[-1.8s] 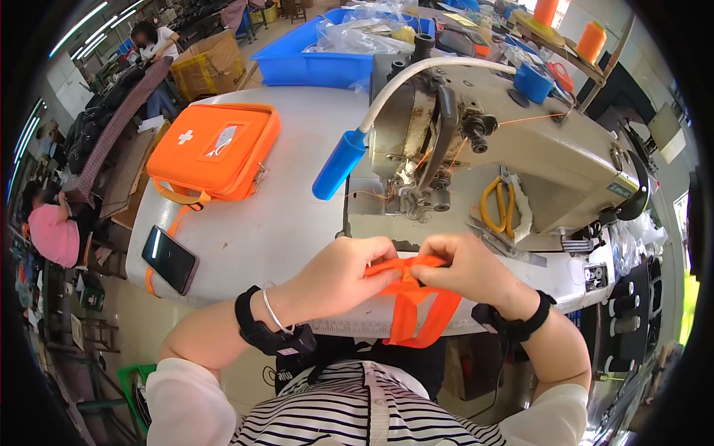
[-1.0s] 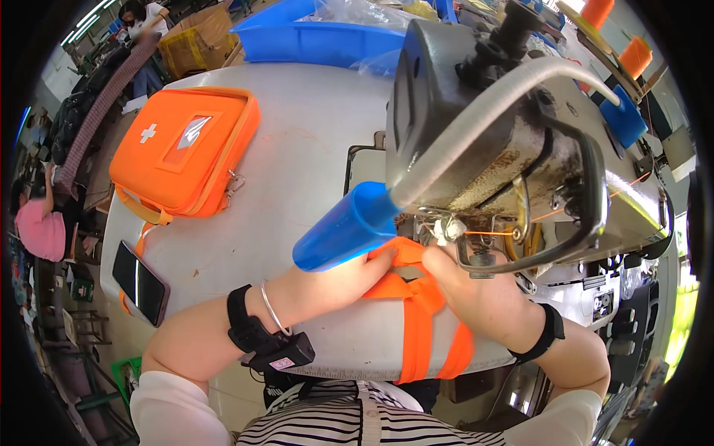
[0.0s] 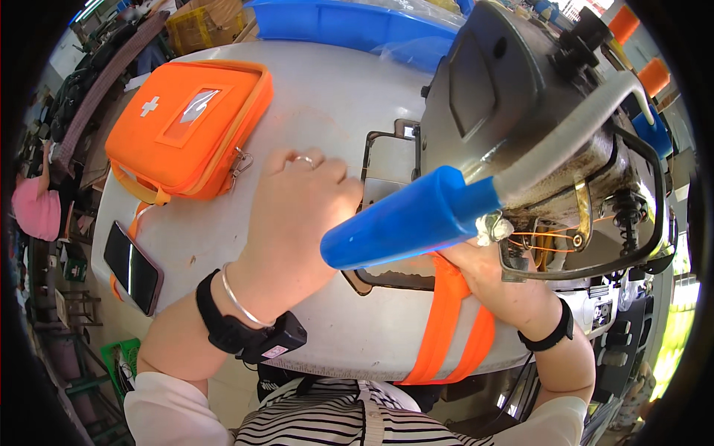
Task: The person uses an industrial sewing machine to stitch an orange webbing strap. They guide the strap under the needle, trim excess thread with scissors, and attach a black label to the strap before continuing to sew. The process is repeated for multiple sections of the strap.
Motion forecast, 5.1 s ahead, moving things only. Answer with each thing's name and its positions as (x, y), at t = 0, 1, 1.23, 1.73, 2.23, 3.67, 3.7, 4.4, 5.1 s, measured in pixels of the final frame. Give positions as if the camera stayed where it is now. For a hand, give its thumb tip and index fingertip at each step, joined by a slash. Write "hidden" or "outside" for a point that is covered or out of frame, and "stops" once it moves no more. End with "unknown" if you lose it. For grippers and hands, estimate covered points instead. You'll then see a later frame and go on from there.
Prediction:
left hand: (354, 219)/(350, 202) (383, 237)/(401, 223) (378, 242)/(394, 233) (374, 223)/(374, 216) (399, 277)/(440, 269) (392, 265)/(406, 243) (393, 264)/(405, 242) (405, 221)/(410, 215) (387, 239)/(402, 228)
right hand: (452, 253)/(437, 231) (454, 272)/(432, 258) (450, 268)/(433, 255) (449, 273)/(414, 249) (447, 267)/(432, 245) (479, 263)/(444, 238) (481, 262)/(447, 236) (429, 250)/(437, 225) (460, 251)/(433, 230)

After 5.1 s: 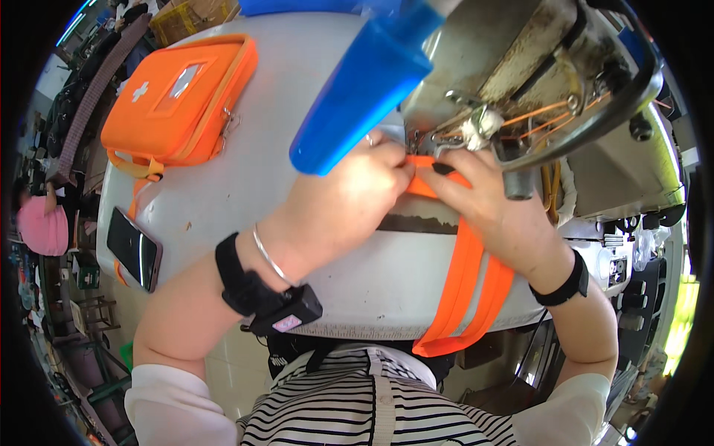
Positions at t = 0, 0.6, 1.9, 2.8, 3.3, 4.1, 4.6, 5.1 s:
orange webbing strap with black label: (466, 248) (463, 265) (467, 257) (468, 257) (468, 257) (458, 236) stops
left hand: (386, 187)/(401, 175) (399, 193)/(405, 182) (385, 204)/(401, 182) (404, 184)/(408, 172) (395, 189)/(404, 172) (391, 196)/(402, 178) stops
right hand: (463, 194)/(432, 172) (474, 202)/(441, 178) (468, 204)/(421, 171) (468, 197)/(422, 160) (471, 195)/(423, 169) (582, 260)/(610, 239) unknown

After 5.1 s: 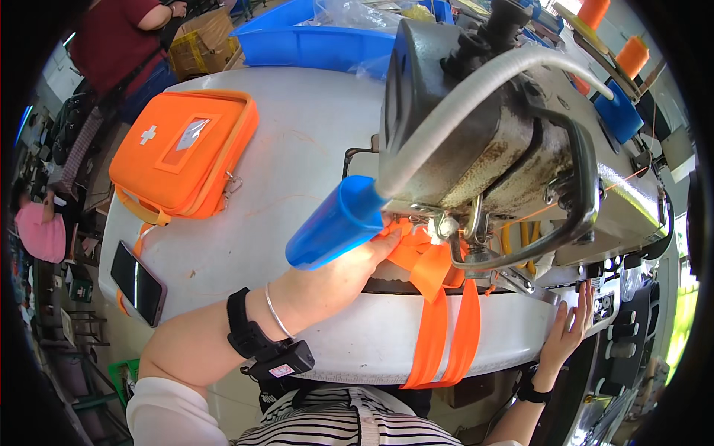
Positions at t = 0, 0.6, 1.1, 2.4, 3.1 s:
orange webbing strap with black label: (434, 295) (434, 296) (418, 296) (441, 316) (434, 325)
right hand: (565, 304)/(583, 284) (445, 264)/(447, 242) (426, 244)/(420, 222) (444, 281)/(416, 243) (444, 275)/(417, 244)

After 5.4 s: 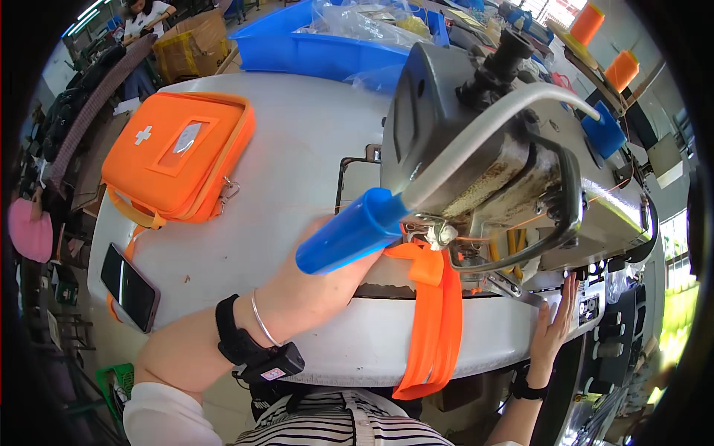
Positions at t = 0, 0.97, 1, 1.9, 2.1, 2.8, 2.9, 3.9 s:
orange webbing strap with black label: (435, 303) (438, 304) (435, 303) (359, 423) (326, 404) (283, 377) (283, 377) (274, 378)
small metal thread snips: (503, 285) (503, 285) (503, 285) (503, 285) (503, 285) (507, 304) (448, 340) (293, 353)
left hand: (356, 273)/(380, 244) (370, 258)/(386, 245) (368, 257)/(382, 245) outside/(303, 437) (289, 422)/(251, 410) (276, 359)/(275, 346) (276, 359)/(275, 348) (266, 381)/(258, 380)
right hand: (544, 301)/(571, 277) (648, 237)/(647, 234) (645, 239)/(645, 235) (650, 234)/(653, 224) (621, 255)/(629, 245) (508, 309)/(508, 298) (457, 339)/(453, 312) (320, 356)/(312, 333)

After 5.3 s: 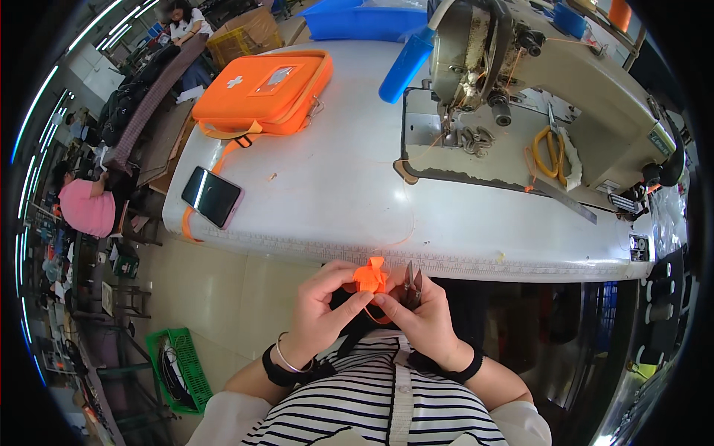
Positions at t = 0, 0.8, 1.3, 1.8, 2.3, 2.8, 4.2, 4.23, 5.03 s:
orange webbing strap with black label: (370, 281) (363, 304) (353, 294) (358, 304) (352, 286) (361, 288) (377, 280) stops
small metal thread snips: (413, 287) (424, 290) (380, 299) (373, 299) (375, 287) (379, 284) (378, 291) (378, 291) (413, 294)
left hand: (369, 296)/(369, 276) (353, 299)/(350, 292) (333, 279)/(341, 275) (339, 285)/(352, 279) (340, 280)/(344, 270) (347, 282)/(353, 271) (364, 294)/(357, 288) (366, 297)/(359, 290) (363, 299)/(354, 281)
right hand: (375, 297)/(380, 288) (393, 288)/(383, 292) (373, 306)/(373, 285) (362, 307)/(370, 288) (368, 297)/(383, 277) (375, 291)/(389, 272) (391, 303)/(403, 282) (392, 303)/(404, 283) (384, 304)/(398, 277)

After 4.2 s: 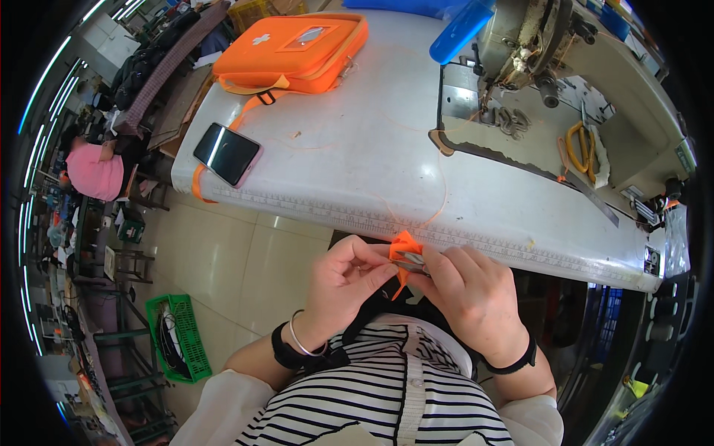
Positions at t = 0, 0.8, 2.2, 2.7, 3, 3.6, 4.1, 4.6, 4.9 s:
orange webbing strap with black label: (404, 254) (406, 253) (385, 251) (404, 267) (343, 282) (364, 280) (388, 281) (384, 269) (381, 279)
small metal thread snips: (413, 263) (446, 272) (486, 242) (524, 229) (461, 259) (451, 263) (442, 280) (451, 297) (445, 296)
left hand: (390, 271)/(382, 263) (387, 273)/(380, 252) (332, 245)/(333, 206) (340, 286)/(357, 267) (281, 276)/(283, 277) (294, 266)/(293, 290) (386, 299)/(384, 257) (371, 267)/(377, 260) (372, 286)/(382, 268)
right hand: (417, 280)/(434, 259) (407, 281)/(424, 253) (467, 260)/(456, 241) (483, 244)/(479, 217) (411, 294)/(417, 229) (414, 281)/(411, 262) (416, 274)/(407, 250) (421, 278)/(413, 268) (405, 299)/(400, 284)

